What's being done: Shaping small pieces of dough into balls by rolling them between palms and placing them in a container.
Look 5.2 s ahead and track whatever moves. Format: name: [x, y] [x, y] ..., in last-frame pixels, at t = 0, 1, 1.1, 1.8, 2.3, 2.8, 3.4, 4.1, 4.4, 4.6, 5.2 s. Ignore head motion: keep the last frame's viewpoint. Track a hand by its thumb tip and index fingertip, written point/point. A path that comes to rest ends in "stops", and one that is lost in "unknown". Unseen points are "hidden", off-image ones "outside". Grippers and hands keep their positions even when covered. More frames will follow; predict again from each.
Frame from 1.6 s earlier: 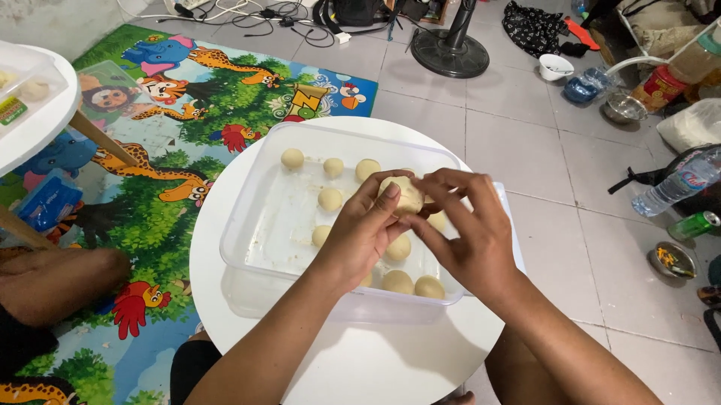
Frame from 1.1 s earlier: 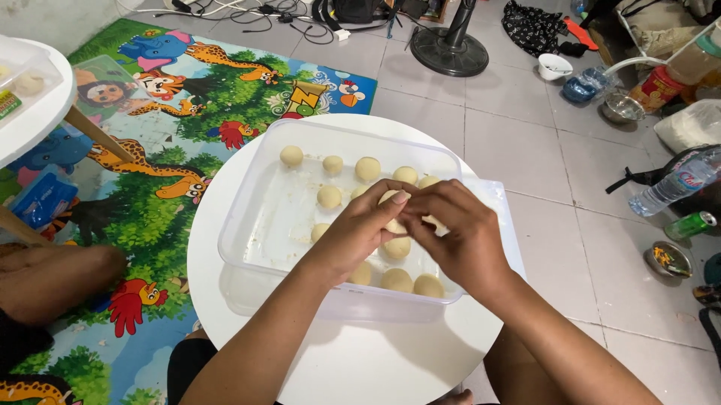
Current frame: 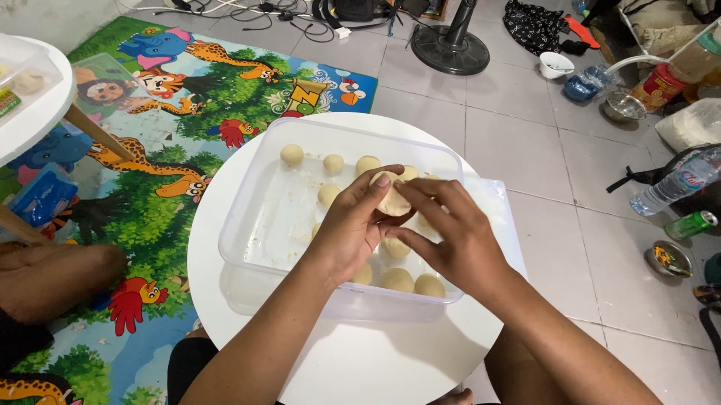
large pale dough piece: [390, 195] [360, 210] [342, 217] [342, 209] [342, 203] [353, 213] [361, 216] [380, 208] [385, 221] [390, 229] [392, 235]
left hand: [384, 178]/[400, 170] [331, 156]/[366, 187] [318, 162]/[331, 205] [345, 176]/[379, 174] [310, 165]/[345, 181] [320, 154]/[333, 203] [329, 155]/[347, 200] [345, 165]/[372, 204] [371, 157]/[373, 214] [334, 165]/[386, 212] [373, 163]/[392, 213]
right hand: [391, 223]/[396, 186] [373, 225]/[372, 223] [348, 238]/[352, 226] [403, 157]/[402, 201] [353, 213]/[346, 188] [384, 200]/[371, 204] [362, 185]/[384, 225] [397, 161]/[401, 220] [405, 161]/[391, 197] [384, 167]/[400, 212] [403, 163]/[389, 211]

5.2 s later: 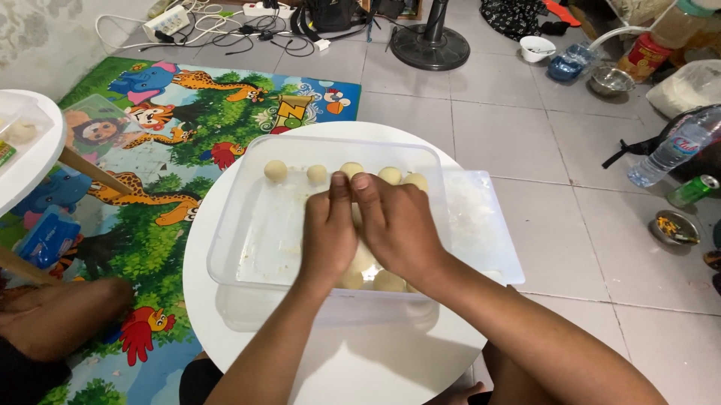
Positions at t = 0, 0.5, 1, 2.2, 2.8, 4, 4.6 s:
large pale dough piece: [362, 242] [354, 230] [368, 239] [364, 182] [358, 178] [364, 178] [364, 197]
left hand: [335, 175]/[362, 220] [317, 162]/[335, 209] [338, 183]/[355, 235] [318, 167]/[368, 192] [359, 194]/[364, 176] [342, 190]/[355, 170] [365, 202]/[376, 169]
right hand: [358, 172]/[357, 219] [377, 164]/[364, 228] [373, 163]/[379, 225] [378, 193]/[380, 203] [356, 207]/[363, 193] [368, 201]/[360, 190] [362, 212]/[386, 195]

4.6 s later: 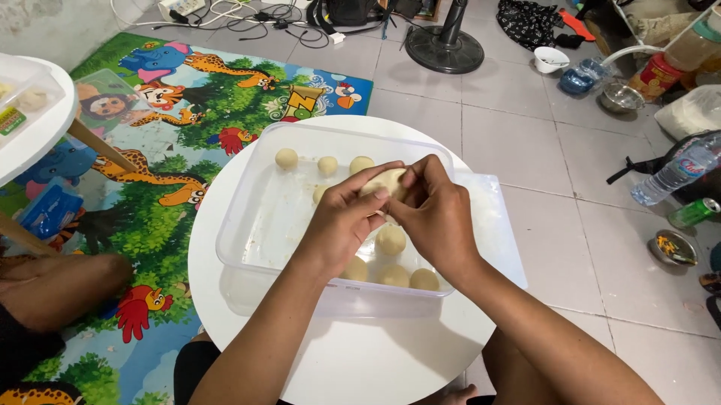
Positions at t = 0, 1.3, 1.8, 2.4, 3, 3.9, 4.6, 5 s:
large pale dough piece: [385, 187] [367, 187] [383, 191] [386, 190] [377, 196] [368, 206] [378, 202] [374, 205]
left hand: [387, 192]/[399, 161] [365, 175]/[374, 165] [377, 182]/[388, 161] [385, 192]/[397, 162] [371, 173]/[395, 174] [362, 183]/[378, 181] [383, 188]/[398, 181] [390, 195]/[397, 196]
right hand: [381, 202]/[407, 187] [372, 211]/[367, 201] [385, 193]/[413, 188] [389, 189]/[411, 181] [382, 207]/[384, 198] [379, 219]/[377, 205] [387, 207]/[412, 177] [409, 182]/[409, 178]

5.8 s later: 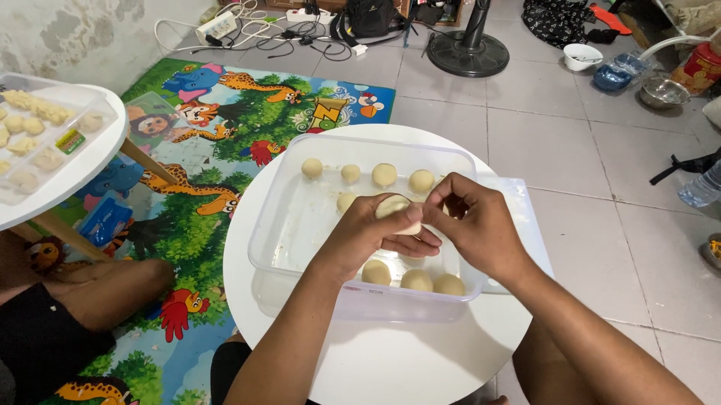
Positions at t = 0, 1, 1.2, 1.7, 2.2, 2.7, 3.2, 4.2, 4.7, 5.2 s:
large pale dough piece: [399, 215] [387, 233] [379, 211] [384, 216] [383, 212] [388, 212] [339, 186] [396, 211] [400, 214] [404, 218]
left hand: [418, 211]/[419, 224] [422, 246]/[418, 257] [411, 211]/[414, 219] [400, 217]/[396, 219] [392, 216]/[396, 221] [414, 214]/[409, 222] [355, 167]/[359, 178] [392, 187]/[413, 201] [381, 179]/[417, 193] [394, 181]/[423, 201]
right hand: [422, 216]/[432, 212] [430, 211]/[436, 199] [410, 234]/[410, 192] [370, 282]/[389, 229] [376, 262]/[381, 217] [446, 190]/[430, 174] [447, 185]/[437, 185] [420, 218]/[412, 191] [397, 242]/[398, 184] [396, 234]/[399, 205]

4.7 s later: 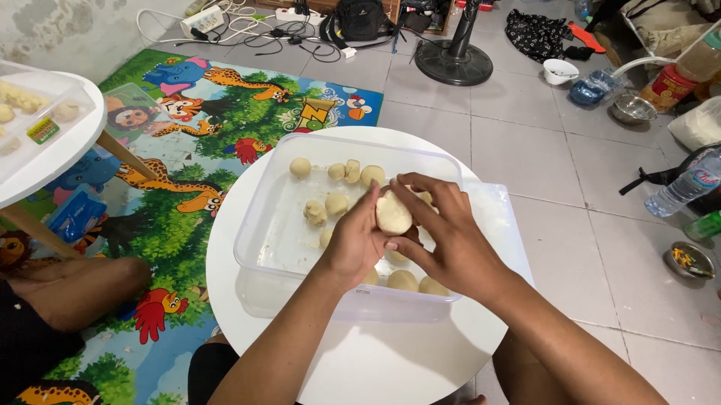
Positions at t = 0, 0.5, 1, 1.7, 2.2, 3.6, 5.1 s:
large pale dough piece: [392, 214] [396, 218] [381, 214] [370, 208] [379, 219] [363, 218] [325, 211]
left hand: [375, 179]/[409, 194] [387, 181]/[414, 202] [371, 168]/[393, 188] [372, 175]/[394, 174] [375, 177]/[404, 178] [364, 170]/[400, 166] [316, 164]/[319, 207]
right hand: [388, 242]/[391, 184] [387, 233]/[392, 204] [378, 238]/[372, 196] [397, 232]/[401, 183] [376, 234]/[373, 210] [330, 247]/[363, 170] [381, 224]/[379, 197]

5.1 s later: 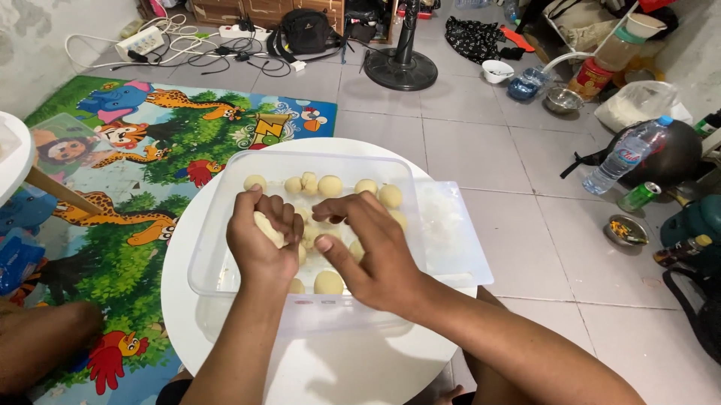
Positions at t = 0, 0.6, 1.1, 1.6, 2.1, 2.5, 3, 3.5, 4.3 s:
large pale dough piece: [268, 230] [345, 207] [335, 212] [320, 221] [304, 231] [291, 239] hidden hidden [291, 225]
left hand: [254, 183]/[261, 226] [276, 193]/[328, 193] [342, 212]/[342, 200] [329, 207]/[372, 228] [282, 190]/[327, 192] [264, 190]/[283, 206] [303, 199]/[337, 184] [331, 201]/[359, 211] [288, 188]/[283, 217]
right hand: [316, 237]/[312, 211] [337, 193]/[338, 191] [348, 194]/[329, 183] [362, 179]/[393, 214] [301, 260]/[306, 221] [295, 295]/[285, 227] [285, 298]/[286, 216] [344, 213]/[382, 239] [294, 313]/[291, 260]

